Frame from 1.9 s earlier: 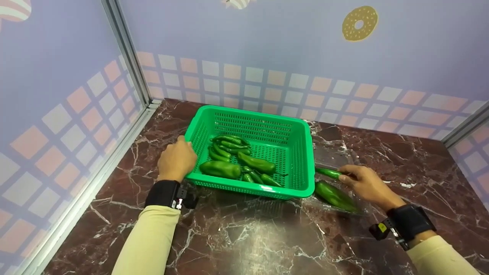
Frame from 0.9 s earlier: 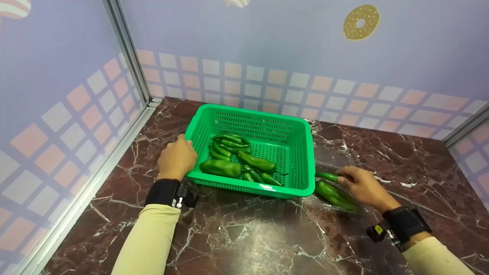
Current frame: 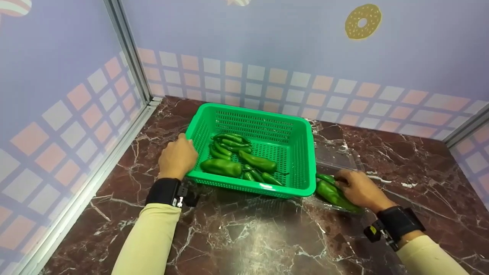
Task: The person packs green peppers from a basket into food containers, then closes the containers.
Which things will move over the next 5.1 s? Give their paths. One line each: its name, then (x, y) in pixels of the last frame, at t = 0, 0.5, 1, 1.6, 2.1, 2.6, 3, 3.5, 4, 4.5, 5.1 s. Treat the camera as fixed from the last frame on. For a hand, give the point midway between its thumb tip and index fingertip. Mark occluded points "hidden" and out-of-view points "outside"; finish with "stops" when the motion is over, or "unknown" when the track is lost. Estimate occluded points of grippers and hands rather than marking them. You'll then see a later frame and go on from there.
right hand: (332, 180) (331, 181) (331, 181) (330, 180) (321, 152) unknown

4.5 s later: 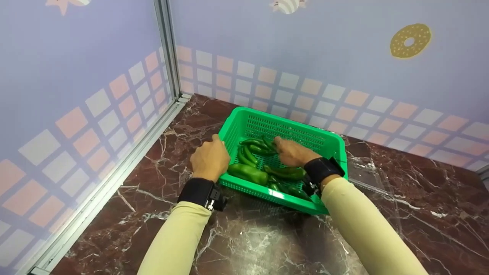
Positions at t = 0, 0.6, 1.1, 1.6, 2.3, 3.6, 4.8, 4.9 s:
slender green pepper: (270, 144) (271, 137) (269, 134) (276, 136) (299, 140) (312, 146) (345, 154) (347, 155)
right hand: (271, 143) (269, 138) (270, 134) (278, 136) (301, 141) (317, 148) (349, 159) (351, 160)

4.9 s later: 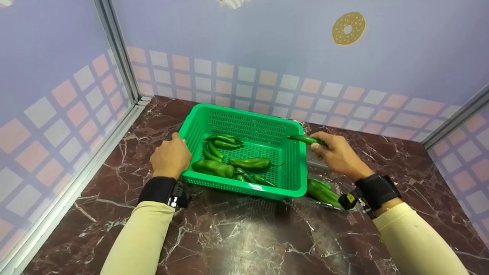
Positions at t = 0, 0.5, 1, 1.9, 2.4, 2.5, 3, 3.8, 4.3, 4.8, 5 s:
slender green pepper: (306, 140) (320, 142) (326, 147) (325, 160) (322, 162) (322, 162) (322, 166) (317, 172) stops
right hand: (306, 143) (318, 144) (325, 150) (326, 163) (324, 162) (323, 162) (321, 166) (315, 172) (319, 175) stops

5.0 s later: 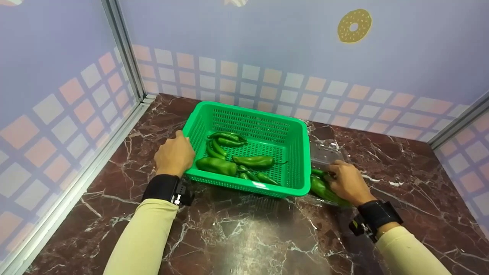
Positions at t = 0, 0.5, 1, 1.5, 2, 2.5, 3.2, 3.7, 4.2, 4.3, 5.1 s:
curved green pepper: (230, 142) (230, 142) (230, 142) (230, 142) (230, 142) (230, 142) (230, 142) (226, 143) (230, 135) (230, 133) (271, 126)
right hand: (324, 173) (323, 171) (325, 172) (321, 144) (265, 121) (234, 129) (228, 142) (230, 141) (239, 135) (241, 133) (279, 133)

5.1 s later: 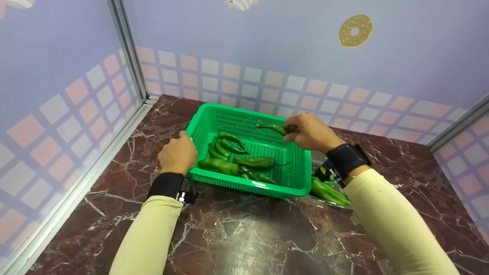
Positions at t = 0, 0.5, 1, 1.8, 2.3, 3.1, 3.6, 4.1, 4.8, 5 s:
curved green pepper: (274, 128) (307, 137) (332, 149) (328, 166) (325, 168) stops
right hand: (281, 136) (312, 145) (337, 158) (335, 173) (330, 172) (326, 171) (326, 172) (329, 173) (335, 156) (325, 142)

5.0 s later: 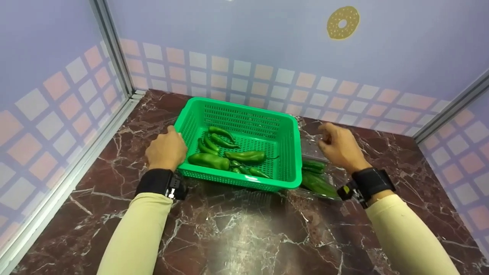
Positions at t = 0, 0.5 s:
right hand: (314, 134) (259, 115)

